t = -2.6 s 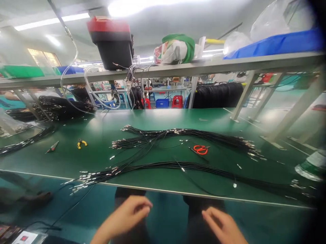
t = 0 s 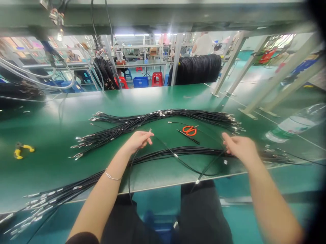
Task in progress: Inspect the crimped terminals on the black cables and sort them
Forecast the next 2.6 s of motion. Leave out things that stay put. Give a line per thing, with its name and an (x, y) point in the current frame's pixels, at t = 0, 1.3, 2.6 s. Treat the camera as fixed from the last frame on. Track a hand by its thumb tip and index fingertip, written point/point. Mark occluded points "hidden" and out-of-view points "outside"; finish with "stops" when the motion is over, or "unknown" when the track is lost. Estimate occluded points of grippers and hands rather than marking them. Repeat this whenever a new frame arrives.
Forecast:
black cable with crimped terminals: (176, 223) (150, 195) (157, 184)
left hand: (153, 133)/(154, 136) (153, 140)/(154, 141) (166, 144)/(164, 146)
right hand: (220, 139)/(223, 149) (160, 145)/(160, 148) (162, 137)/(164, 144)

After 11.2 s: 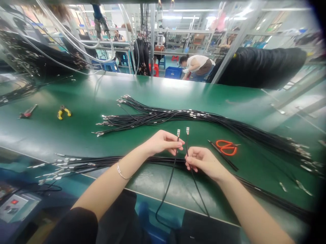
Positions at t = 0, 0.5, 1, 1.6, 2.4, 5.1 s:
black cable with crimped terminals: (176, 227) (170, 206) (168, 205) (171, 206) (173, 209) hidden
left hand: (184, 146)/(184, 145) (188, 147)/(189, 144) (189, 149)/(191, 145) (190, 150)/(192, 146) (191, 151)/(192, 147) (173, 131)/(170, 132)
right hand: (184, 160)/(190, 161) (184, 167)/(189, 168) (183, 168)/(188, 168) (184, 168)/(188, 168) (185, 170)/(189, 168) (273, 183)/(263, 176)

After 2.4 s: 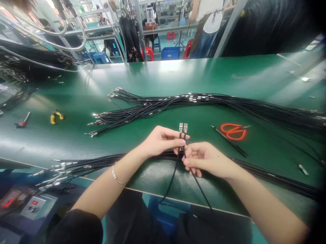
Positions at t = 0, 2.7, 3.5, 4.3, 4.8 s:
black cable with crimped terminals: hidden hidden hidden (208, 86) outside
left hand: (188, 144)/(190, 138) (168, 122)/(166, 123) (160, 116)/(159, 119) (145, 106)/(146, 109) (143, 102)/(159, 111)
right hand: (182, 166)/(189, 162) (296, 172)/(280, 164) (195, 101)/(196, 93) (209, 87)/(206, 89) unknown

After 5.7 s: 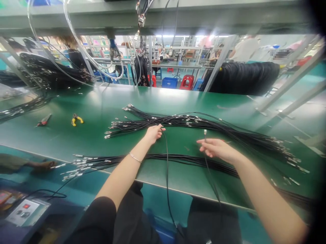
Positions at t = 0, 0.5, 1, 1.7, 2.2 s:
black cable with crimped terminals: (186, 239) (173, 212) (186, 202) (184, 195) (183, 191)
left hand: (164, 125)/(165, 128) (179, 135)/(180, 137) (182, 141)/(181, 140) (186, 140)/(184, 141) (190, 147)/(188, 147)
right hand: (200, 144)/(197, 143) (186, 144)/(183, 146) (182, 147)/(184, 151) (180, 150)/(182, 154) (185, 150)/(189, 133)

